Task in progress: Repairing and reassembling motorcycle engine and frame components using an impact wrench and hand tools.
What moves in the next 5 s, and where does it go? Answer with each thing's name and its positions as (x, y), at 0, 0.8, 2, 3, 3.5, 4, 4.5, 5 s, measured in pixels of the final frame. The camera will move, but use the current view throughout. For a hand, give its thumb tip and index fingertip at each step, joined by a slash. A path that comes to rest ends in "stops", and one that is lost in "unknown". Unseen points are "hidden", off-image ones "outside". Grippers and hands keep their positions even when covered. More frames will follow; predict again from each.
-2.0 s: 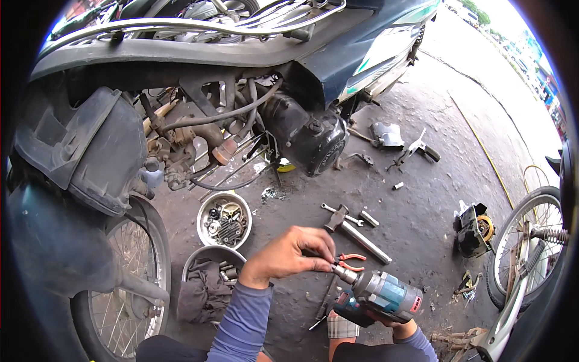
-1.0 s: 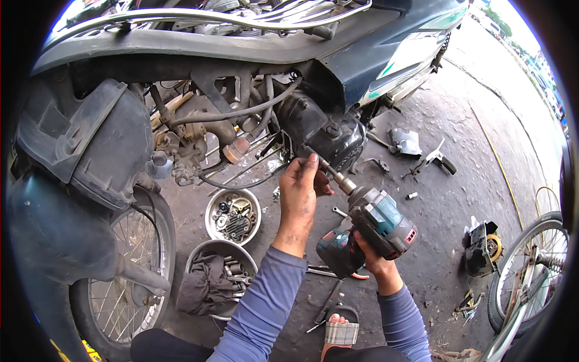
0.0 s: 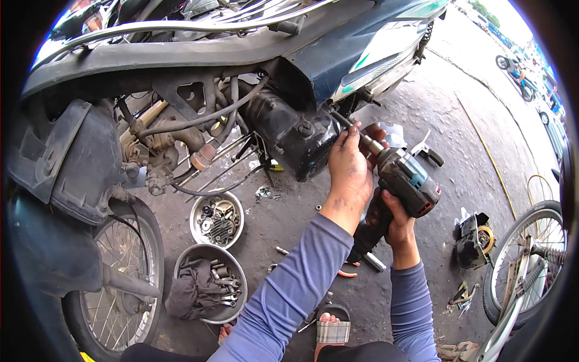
teal cordless impact wrench: (403, 184) (363, 240) (377, 238) (384, 191) (403, 245) (417, 253) (417, 258) (417, 258)
black engine side cover with wires: (303, 143) (303, 143) (303, 143) (303, 143) (303, 143) (303, 143) (310, 144) (361, 190)
left hand: (353, 127)/(362, 124) (331, 191)/(341, 192) (305, 165)/(326, 161) (296, 118)/(318, 109) (350, 173)/(368, 171) (279, 184)/(290, 185) (295, 145)/(306, 146) (350, 207)/(346, 196)
right hand: (385, 193)/(382, 186) (352, 246)/(337, 241) (352, 250)/(354, 232) (358, 210)/(358, 195) (379, 247)/(383, 229) (427, 261)/(428, 249) (315, 149)/(342, 122) (360, 203)/(389, 171)

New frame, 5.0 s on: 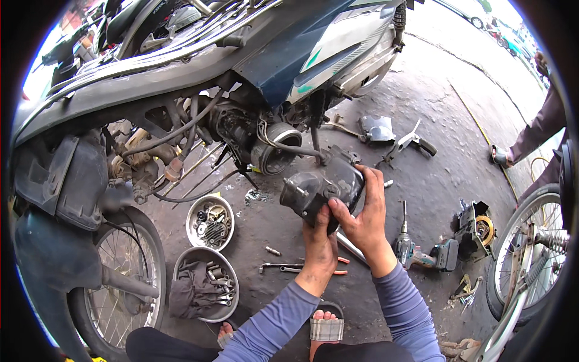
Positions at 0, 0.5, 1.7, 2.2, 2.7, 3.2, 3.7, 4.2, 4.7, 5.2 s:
black engine side cover with wires: (326, 188) (339, 237) (311, 249) (313, 244) (320, 238) (317, 241) (321, 247) (350, 195) (352, 153) (345, 154)
left hand: (319, 206)/(321, 195) (336, 258)/(331, 242) (301, 258)/(307, 246) (302, 252)/(302, 231) (311, 245)/(317, 225) (310, 248)/(317, 228) (313, 252)/(316, 235) (340, 199)/(334, 190) (348, 162)/(324, 155) (352, 173)/(321, 160)
right hand: (327, 202)/(358, 166) (343, 255)/(367, 213) (328, 256)/(347, 234) (295, 122)/(303, 120) (298, 116)/(303, 111) (329, 128)/(337, 129) (329, 128)/(327, 135) (378, 189)/(364, 191) (376, 140)/(354, 143) (377, 143)/(360, 148)

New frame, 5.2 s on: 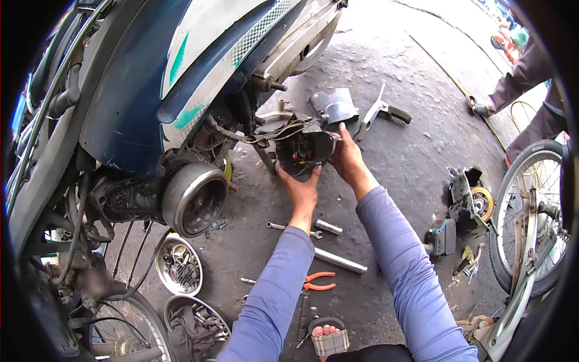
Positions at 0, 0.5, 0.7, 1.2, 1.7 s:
metal-handled hammer: (328, 257) (328, 257) (328, 257) (309, 244) (362, 267)
left hand: (318, 167)/(278, 161) (302, 188)/(276, 176) (294, 236)/(282, 225) (250, 324)/(243, 317) (209, 345)/(192, 319)
right hand: (342, 125)/(322, 134) (365, 147)/(346, 151) (379, 151)/(363, 151) (338, 262)/(342, 247) (380, 288)/(387, 283)

